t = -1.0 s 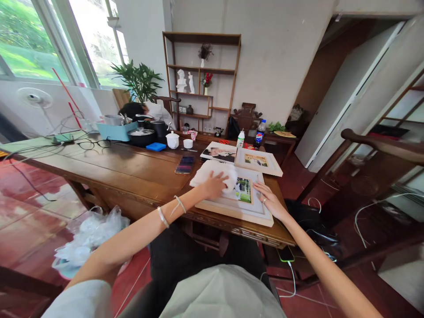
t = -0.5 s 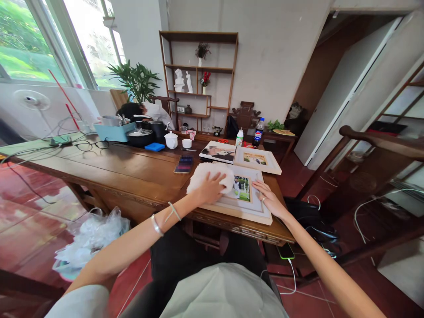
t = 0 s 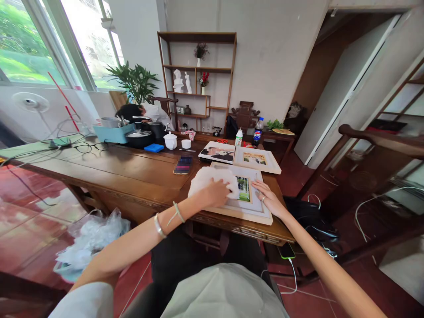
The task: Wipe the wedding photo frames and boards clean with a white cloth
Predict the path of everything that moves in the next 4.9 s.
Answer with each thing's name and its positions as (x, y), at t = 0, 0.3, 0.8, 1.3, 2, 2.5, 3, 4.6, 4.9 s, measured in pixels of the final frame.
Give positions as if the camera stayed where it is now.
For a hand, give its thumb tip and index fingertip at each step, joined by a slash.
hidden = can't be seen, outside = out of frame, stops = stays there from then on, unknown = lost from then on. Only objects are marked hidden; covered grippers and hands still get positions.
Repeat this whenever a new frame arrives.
white cloth: (213, 183) (211, 193) (215, 169) (210, 191) (218, 177) (222, 169) (230, 200) (231, 179) (245, 170)
left hand: (226, 198)/(229, 195) (224, 211)/(226, 205) (225, 179)/(227, 175) (225, 208)/(226, 201) unknown

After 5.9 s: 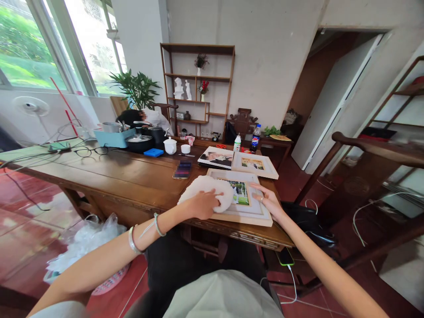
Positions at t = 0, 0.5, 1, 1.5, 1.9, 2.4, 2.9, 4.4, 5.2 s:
white cloth: (207, 193) (210, 175) (207, 192) (210, 176) (210, 180) (209, 185) (213, 174) (229, 207) (227, 198)
left hand: (207, 208)/(214, 209) (217, 187)/(221, 183) (216, 206)/(220, 206) (222, 185)/(222, 181) (217, 193)/(222, 190) (221, 202)/(221, 194) (218, 184)/(225, 182) (246, 224)/(243, 223) (240, 214)/(238, 213)

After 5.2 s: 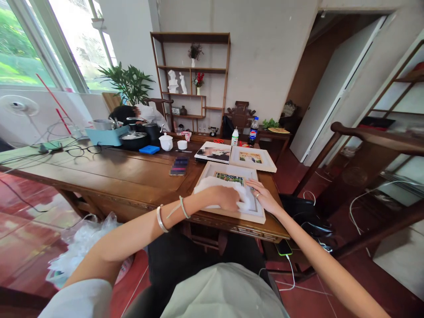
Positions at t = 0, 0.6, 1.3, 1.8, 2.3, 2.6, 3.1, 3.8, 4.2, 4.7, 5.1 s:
white cloth: (224, 193) (238, 167) (205, 170) (208, 174) (206, 181) (210, 193) (210, 166) (207, 182) (212, 165) (214, 200) (215, 172)
left hand: (237, 209)/(236, 208) (238, 175)/(246, 176) (206, 181)/(214, 180) (218, 186)/(219, 183) (216, 195)/(219, 191) (225, 213)/(226, 207) (220, 177)/(222, 174) (225, 196)/(224, 190) (224, 177)/(225, 172) (231, 224)/(231, 216) (230, 187)/(230, 181)

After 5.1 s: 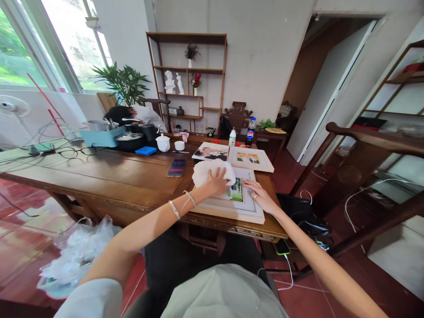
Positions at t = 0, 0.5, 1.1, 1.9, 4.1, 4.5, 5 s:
white cloth: (213, 173) (220, 188) (218, 179) (223, 195) (200, 191) (204, 172) (202, 176)
left hand: (228, 187)/(229, 181) (234, 205)/(233, 204) (235, 193)/(234, 187) (238, 214)/(239, 213) (211, 205)/(216, 200) (211, 184)/(219, 178) (209, 187)/(215, 185)

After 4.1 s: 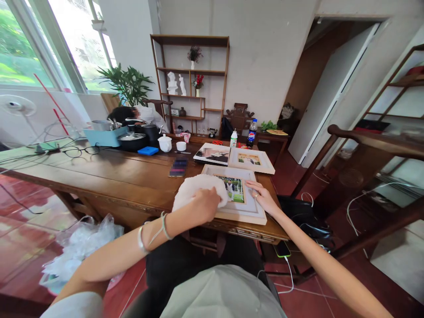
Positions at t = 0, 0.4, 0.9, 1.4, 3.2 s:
white cloth: (201, 191) (205, 173) (203, 176) (202, 181) (208, 200)
left hand: (212, 205)/(217, 201) (212, 184)/(220, 178) (210, 187)/(216, 185) (212, 192)/(218, 187) (227, 219)/(228, 215)

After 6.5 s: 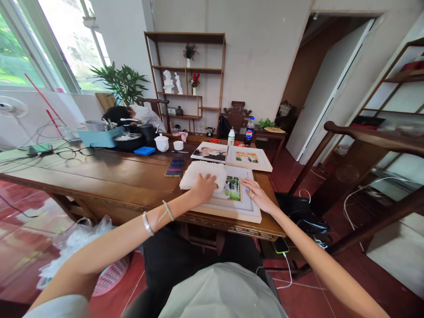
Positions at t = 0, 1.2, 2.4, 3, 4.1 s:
white cloth: (203, 177) (198, 194) (212, 185) (215, 185) (229, 169)
left hand: (208, 190)/(214, 190) (214, 209)/(215, 203) (226, 199)/(227, 196) (232, 197)/(227, 200) (234, 181)/(241, 179)

